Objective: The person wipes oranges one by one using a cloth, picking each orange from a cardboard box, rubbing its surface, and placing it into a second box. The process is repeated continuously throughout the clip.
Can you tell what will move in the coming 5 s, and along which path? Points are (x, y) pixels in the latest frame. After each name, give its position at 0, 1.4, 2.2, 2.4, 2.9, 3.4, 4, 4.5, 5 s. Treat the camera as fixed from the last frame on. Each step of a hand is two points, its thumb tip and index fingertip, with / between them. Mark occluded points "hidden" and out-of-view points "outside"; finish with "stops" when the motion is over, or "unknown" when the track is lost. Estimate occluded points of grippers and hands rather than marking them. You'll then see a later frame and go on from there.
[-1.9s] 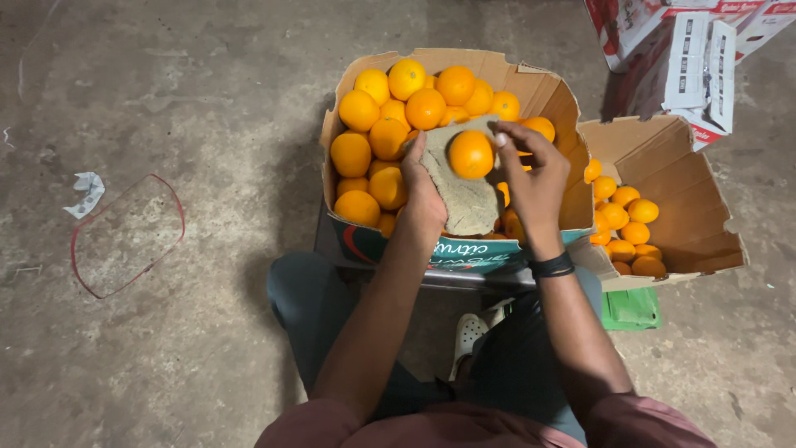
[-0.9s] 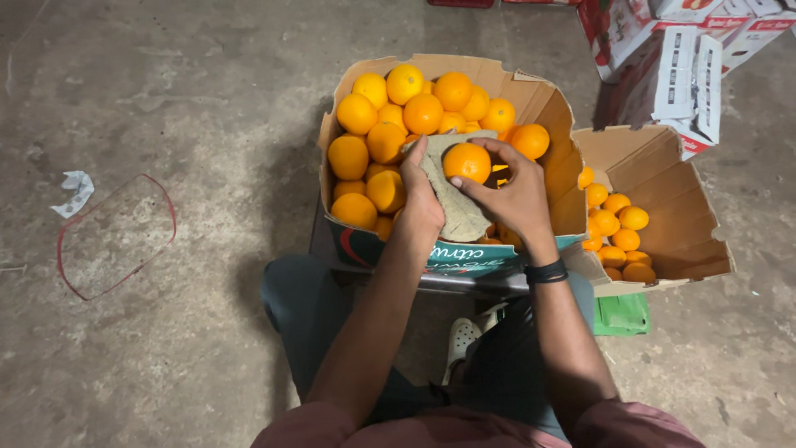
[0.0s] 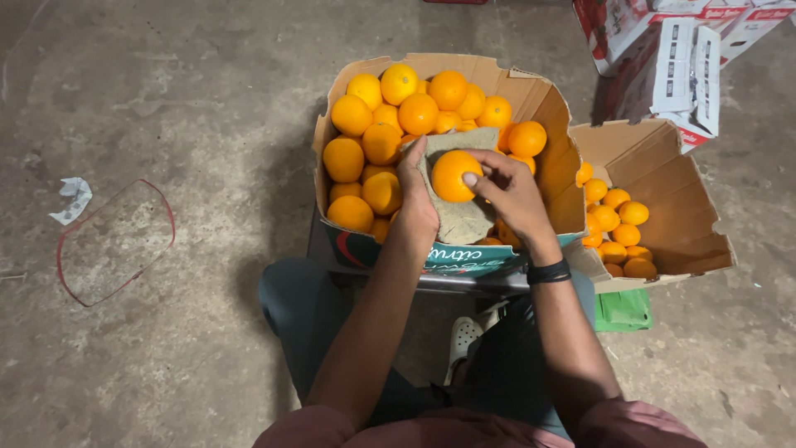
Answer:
orange: (456, 175) (470, 169) (473, 162) (479, 174) (480, 159) (482, 181) (474, 162) (479, 157) (473, 171)
left hand: (419, 139)/(442, 135) (434, 143)/(467, 142) (439, 140)/(467, 143) (423, 135)/(453, 128) (446, 138)/(477, 144) (418, 140)/(443, 136) (441, 143)/(464, 145) (431, 145)/(454, 144) (427, 143)/(450, 140)
right hand: (464, 177)/(459, 156) (459, 195)/(484, 147) (463, 190)/(486, 142) (468, 197)/(496, 125) (467, 181)/(493, 140) (462, 192)/(465, 153) (465, 183)/(474, 145) (461, 178)/(484, 132) (462, 191)/(480, 149)

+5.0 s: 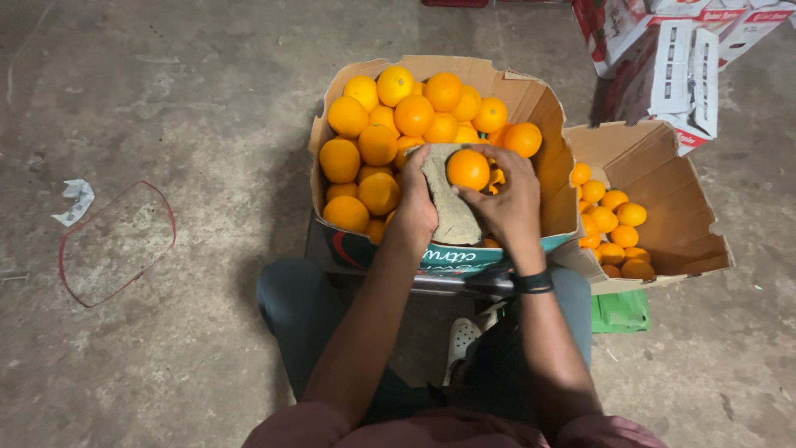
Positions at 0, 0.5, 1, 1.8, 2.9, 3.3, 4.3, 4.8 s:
grey-green cloth: (453, 195) (453, 196) (451, 191) (437, 179) (447, 182) (442, 179) (446, 187) (451, 189)
orange: (469, 172) (466, 173) (456, 168) (450, 169) (446, 165) (449, 175) (453, 176) (450, 166)
left hand: (425, 145)/(447, 141) (422, 146)/(444, 144) (414, 144)/(441, 140) (393, 143)/(429, 131) (400, 140)/(429, 129) (395, 142)/(426, 129) (407, 144)/(441, 135) (413, 139)/(443, 134)
right hand: (458, 191)/(476, 150) (453, 185)/(468, 149) (460, 194)/(465, 154) (448, 186)/(458, 147) (470, 188)/(460, 152) (457, 188)/(460, 153) (450, 198)/(460, 156) (444, 198)/(453, 152)

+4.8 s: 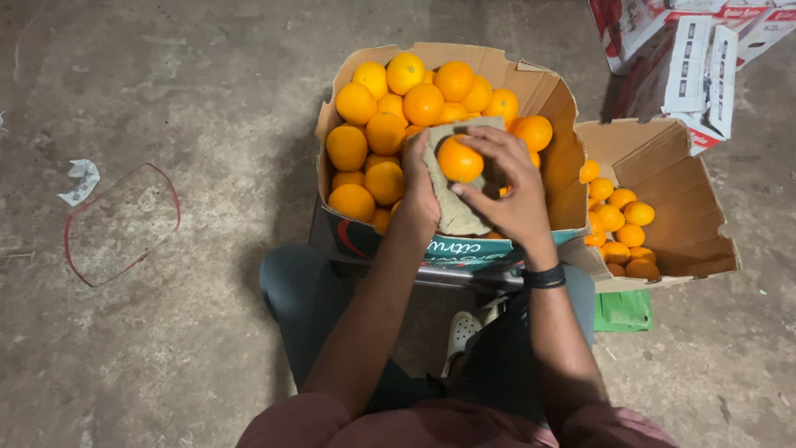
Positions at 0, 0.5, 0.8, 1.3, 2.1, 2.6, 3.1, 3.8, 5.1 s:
orange: (461, 158) (481, 147) (474, 170) (465, 164) (461, 168) (472, 185) (467, 158) (473, 160) (477, 161)
left hand: (423, 129)/(454, 125) (443, 130)/(472, 131) (430, 134)/(456, 132) (432, 135)/(459, 133) (417, 133)/(449, 124) (418, 135)/(445, 127) (419, 134)/(452, 128) (425, 133)/(455, 127) (417, 132)/(443, 124)
right hand: (454, 191)/(465, 144) (469, 173)/(478, 139) (481, 172)/(492, 134) (461, 198)/(455, 164) (468, 189)/(474, 152) (474, 194)/(467, 162) (466, 180)/(483, 143) (470, 170)/(482, 134) (503, 151)/(504, 142)

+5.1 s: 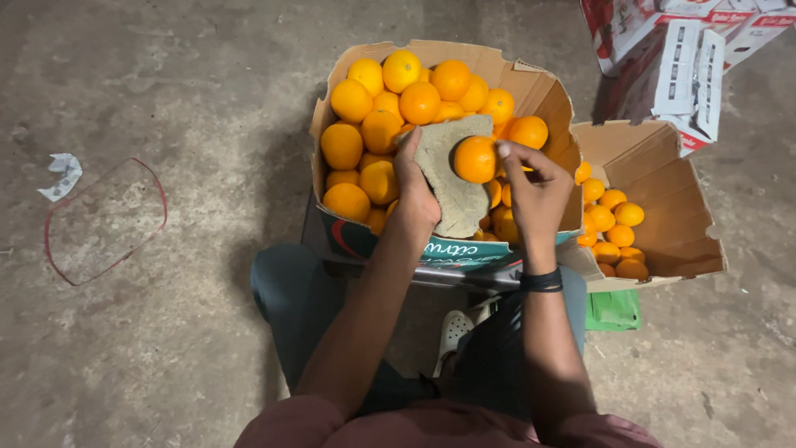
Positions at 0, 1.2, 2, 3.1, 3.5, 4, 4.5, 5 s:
grey-green cloth: (453, 175) (460, 182) (454, 177) (460, 182) (450, 160) (439, 140) (433, 137) (441, 146)
orange: (476, 159) (461, 169) (465, 167) (469, 162) (503, 155) (620, 253) stops
orange: (471, 93) (471, 93) (471, 93) (471, 93) (471, 93) (471, 93) (487, 86) (505, 75)
left hand: (415, 130)/(441, 122) (422, 129)/(452, 129) (422, 122)/(451, 119) (429, 130)/(459, 131) (402, 131)/(441, 116) (389, 128)/(421, 112) (398, 129)/(430, 114) (397, 131)/(430, 116)
right hand: (502, 149)/(503, 140) (468, 182)/(471, 160) (469, 193)/(477, 144) (460, 185)/(492, 144) (502, 180)/(524, 139) (541, 147)/(538, 129) (481, 107)/(480, 58) (505, 72)/(503, 55)

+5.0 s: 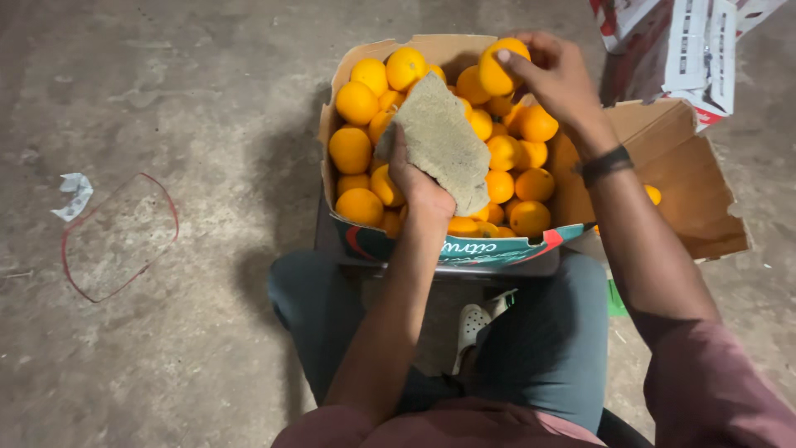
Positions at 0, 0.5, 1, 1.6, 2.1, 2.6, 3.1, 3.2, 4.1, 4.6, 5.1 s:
grey-green cloth: (439, 142) (456, 175) (465, 173) (459, 177) (476, 176) (470, 181) (468, 178) (466, 178) (459, 170) (471, 181) (477, 179)
orange: (502, 67) (457, 145) (472, 146) (470, 146) (474, 174) (478, 156) (481, 141) (477, 142) (478, 160) (483, 147) (480, 171)
left hand: (394, 129)/(427, 111) (420, 129)/(455, 120) (422, 128)/(457, 120) (426, 129)/(459, 121) (444, 126)/(469, 116) (440, 127)/(465, 114) (438, 130)/(467, 121) (438, 128)/(461, 119) (425, 129)/(459, 121) (440, 129)/(470, 123) (446, 132)/(481, 132)
right hand: (502, 64)/(500, 46) (459, 171)/(465, 122) (476, 144)/(485, 118) (483, 131)/(491, 121) (487, 162)/(482, 154) (472, 176)/(487, 132) (483, 149)/(501, 118) (470, 163)/(496, 120) (468, 178)/(502, 145) (475, 153)/(498, 123) (485, 169)/(484, 141)

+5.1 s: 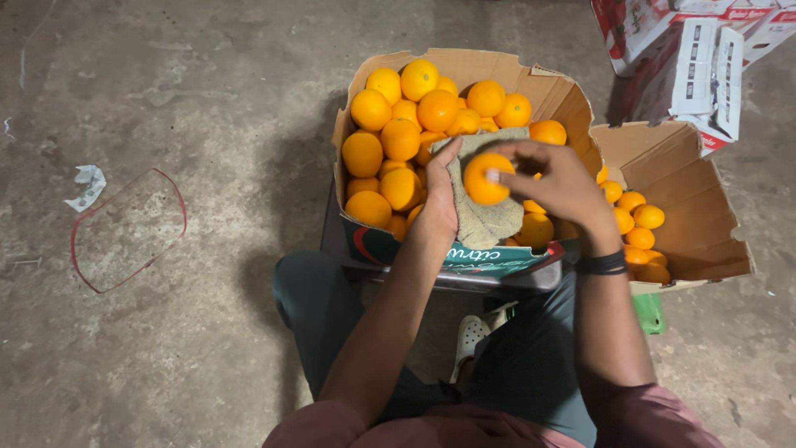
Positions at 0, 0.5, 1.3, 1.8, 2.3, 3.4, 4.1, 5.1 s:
orange: (489, 178) (487, 190) (485, 179) (486, 176) (492, 157) (486, 189) (485, 184) (497, 161)
left hand: (457, 141)/(490, 143) (449, 145)/(475, 142) (445, 140)/(477, 136) (446, 146)/(470, 143) (440, 141)/(468, 135) (448, 141)/(471, 138) (439, 141)/(467, 136) (448, 140)/(472, 138)
right hand: (494, 176)/(493, 151) (481, 195)/(481, 165) (492, 159)/(491, 177) (474, 192)/(481, 156) (482, 176)/(501, 135) (494, 176)/(485, 179) (487, 181)/(487, 164) (510, 158)/(516, 137)

